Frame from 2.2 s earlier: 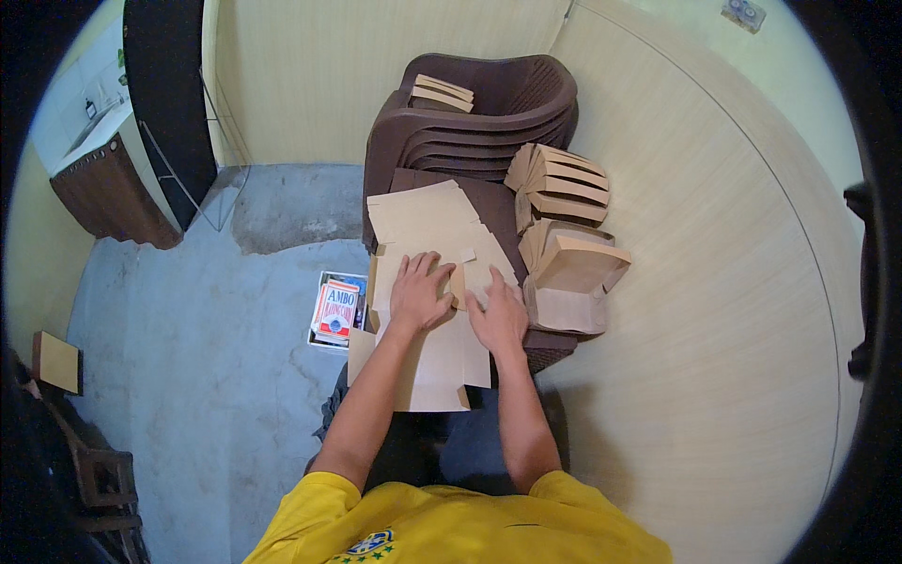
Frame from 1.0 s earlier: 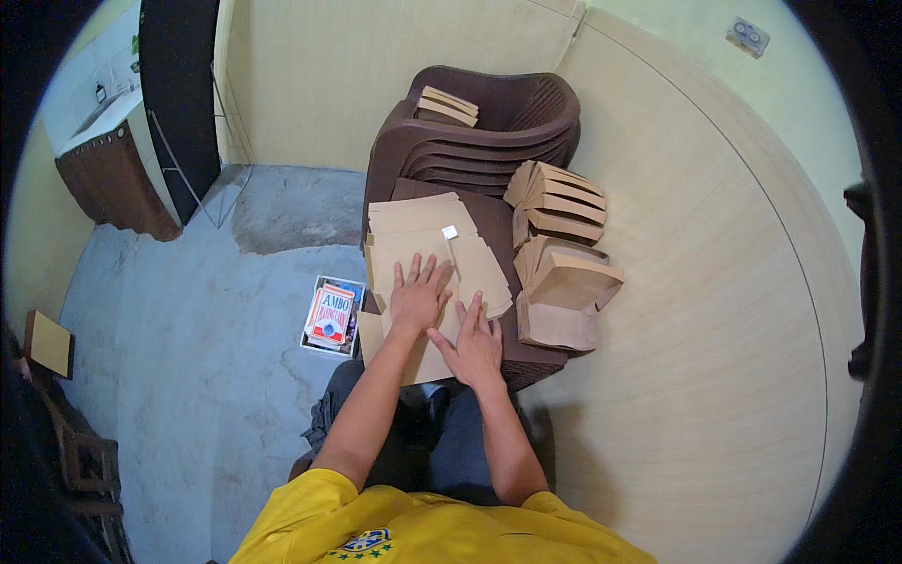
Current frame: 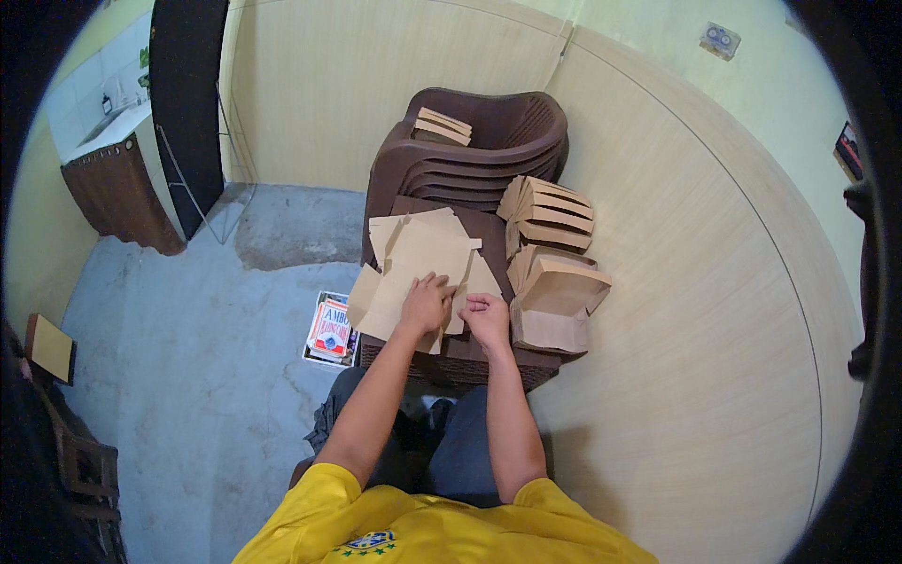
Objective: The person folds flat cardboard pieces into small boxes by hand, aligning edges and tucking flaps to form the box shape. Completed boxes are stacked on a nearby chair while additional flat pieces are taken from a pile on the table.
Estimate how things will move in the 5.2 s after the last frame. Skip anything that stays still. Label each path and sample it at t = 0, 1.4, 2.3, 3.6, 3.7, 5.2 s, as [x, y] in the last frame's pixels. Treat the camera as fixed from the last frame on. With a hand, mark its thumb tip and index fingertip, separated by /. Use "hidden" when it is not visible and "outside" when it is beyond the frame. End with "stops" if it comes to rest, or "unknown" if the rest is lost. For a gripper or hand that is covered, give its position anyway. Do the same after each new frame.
left hand: [448, 298]/[453, 286] [436, 312]/[442, 295] [451, 343]/[444, 317] [437, 329]/[440, 323] stops
right hand: [460, 310]/[467, 298] [446, 311]/[468, 313] [444, 320]/[456, 319] [443, 326]/[451, 317] [444, 326]/[452, 316] [448, 325]/[456, 311]

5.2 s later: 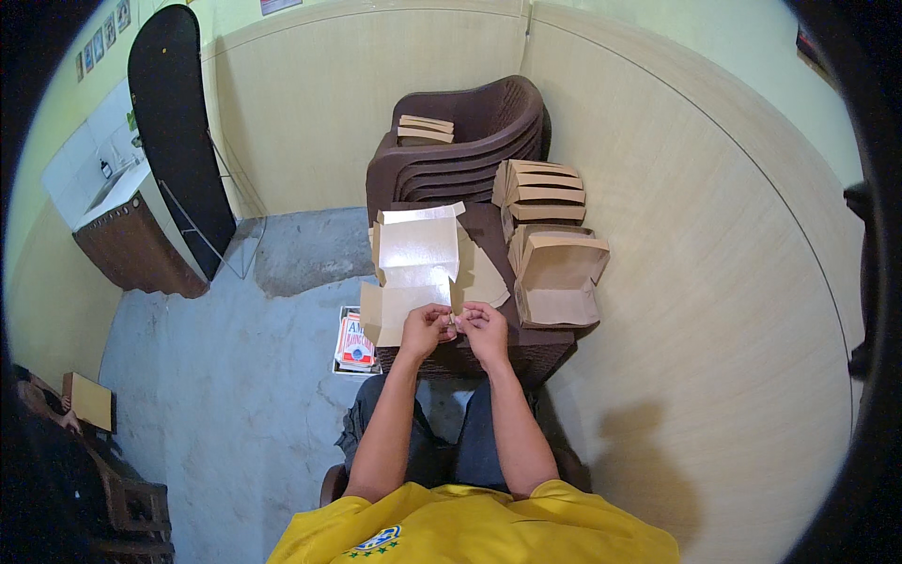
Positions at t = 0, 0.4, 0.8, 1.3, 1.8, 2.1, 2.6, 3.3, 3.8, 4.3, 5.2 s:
brown cardboard box blank: [419, 279] [420, 280] [416, 287] [431, 296] stops
right hand: [457, 317]/[464, 303] [453, 321]/[459, 308] [460, 323]/[458, 316] [461, 314]/[466, 302] [472, 313]/[480, 310] stops

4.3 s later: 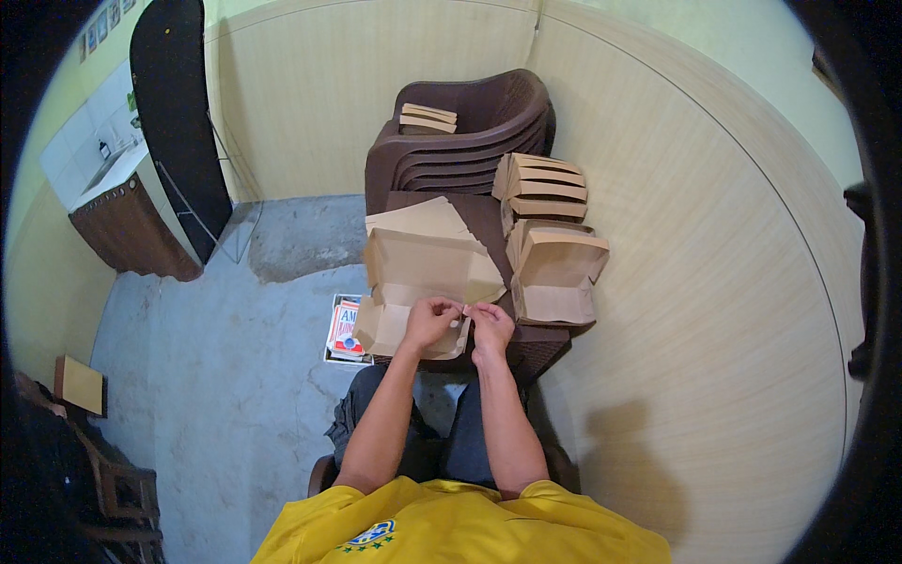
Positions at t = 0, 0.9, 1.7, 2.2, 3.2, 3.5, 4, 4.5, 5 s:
brown cardboard box blank: [420, 290] [421, 289] [420, 291] [418, 294] [427, 292] [441, 287] [460, 289] [465, 287] [467, 287]
left hand: [458, 309]/[460, 306] [460, 311]/[460, 307] [462, 310]/[455, 308] [463, 312]/[456, 308] [391, 334]/[357, 315] [414, 337]/[402, 317] [430, 334]/[417, 309] [418, 325]/[412, 313] [425, 321]/[411, 316]
right hand: [465, 306]/[475, 304] [466, 306]/[479, 305] [468, 307]/[471, 307] [467, 305]/[471, 302] [470, 297]/[482, 296] [423, 319]/[416, 308] [434, 341]/[426, 316] [439, 327]/[437, 312] [439, 334]/[436, 317]

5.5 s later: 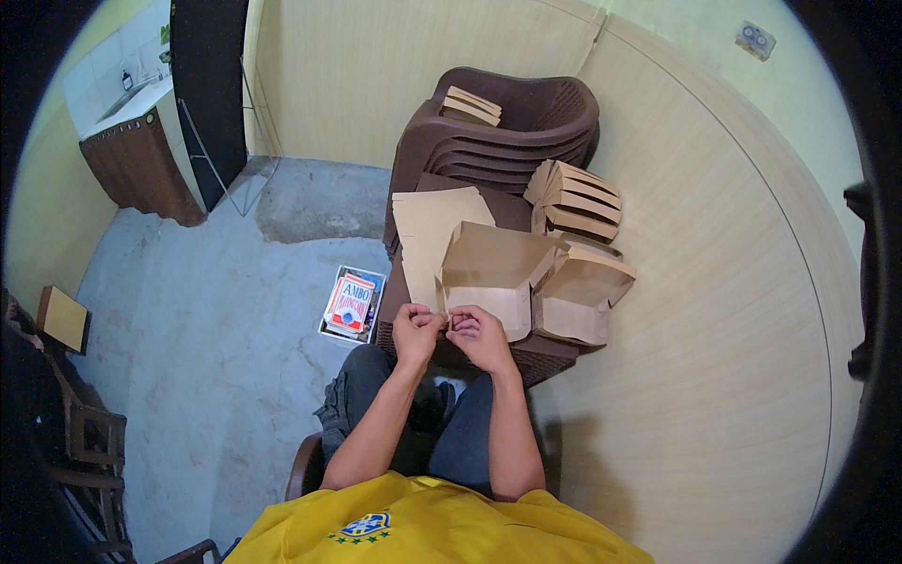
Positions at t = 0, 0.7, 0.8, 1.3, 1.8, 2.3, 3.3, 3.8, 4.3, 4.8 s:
right hand: [446, 337]/[450, 313] [450, 338]/[452, 316] [451, 339]/[452, 316] [451, 339]/[452, 316] [450, 341]/[453, 317] [451, 341]/[450, 315] [459, 325]/[459, 308] [457, 321]/[456, 311] [446, 315]/[452, 311] [445, 315]/[451, 306]

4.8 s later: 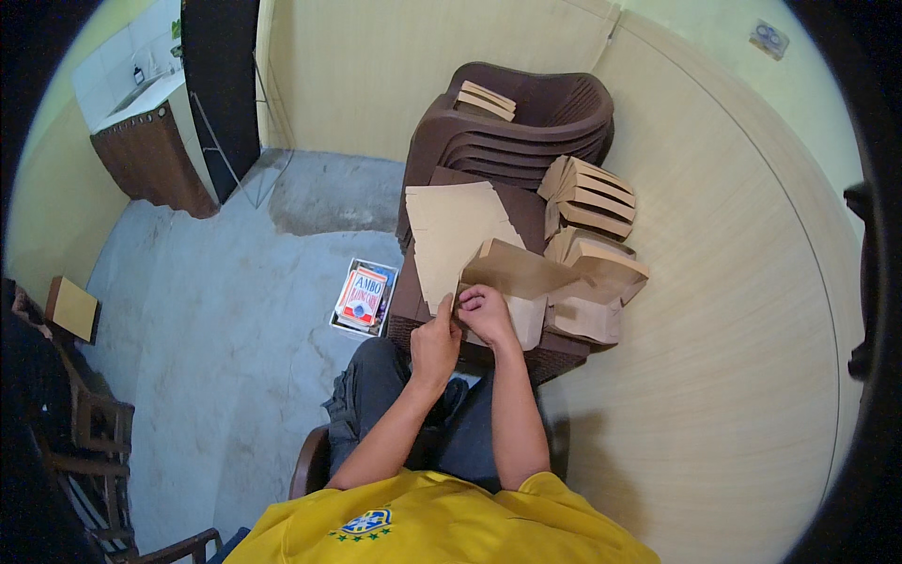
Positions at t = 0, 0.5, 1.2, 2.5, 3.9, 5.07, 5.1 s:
brown cardboard box blank: [507, 290] [511, 288] [512, 296] [514, 295] [473, 287] [452, 298] [452, 298]
left hand: [454, 325]/[446, 296] [465, 299]/[455, 291] [457, 299]/[446, 293] [456, 299]/[441, 300] [425, 295]/[407, 278] [495, 299]/[491, 296] [496, 300]/[491, 297]
right hand: [456, 309]/[462, 301] [463, 283]/[464, 292] [468, 303]/[465, 298] [464, 303]/[463, 299] [537, 281]/[543, 263] [509, 299]/[519, 291] [509, 300]/[518, 294]

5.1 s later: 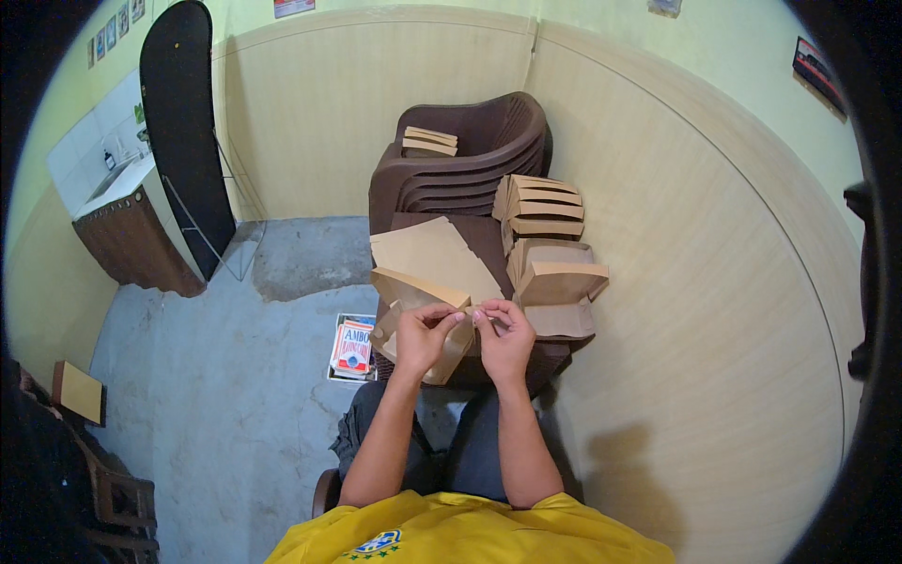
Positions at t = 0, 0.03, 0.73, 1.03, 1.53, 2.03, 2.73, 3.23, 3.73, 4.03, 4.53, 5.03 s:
brown cardboard box blank: [423, 321] [423, 322] [416, 334] [417, 336] [412, 333] [401, 349] [434, 367] [450, 373] [462, 368] [436, 365] [442, 332] [469, 321]
left hand: [462, 315]/[458, 313] [463, 316]/[459, 314] [458, 320]/[455, 312] [454, 323]/[453, 317] [453, 317]/[453, 313] [450, 334]/[451, 329] [447, 338]/[449, 337] [452, 338]/[456, 331] [455, 341]/[462, 334] [454, 336]/[454, 341] [507, 397]/[498, 388] [483, 393]/[485, 386]
right hand: [473, 312]/[481, 303] [473, 313]/[481, 306] [473, 311]/[488, 318] [473, 314]/[490, 323] [467, 313]/[485, 322] [467, 332]/[484, 343] [459, 340]/[474, 340] [467, 342]/[476, 337] [472, 346]/[477, 325] [465, 352]/[474, 325] [493, 341]/[501, 297] [535, 307]/[541, 290]

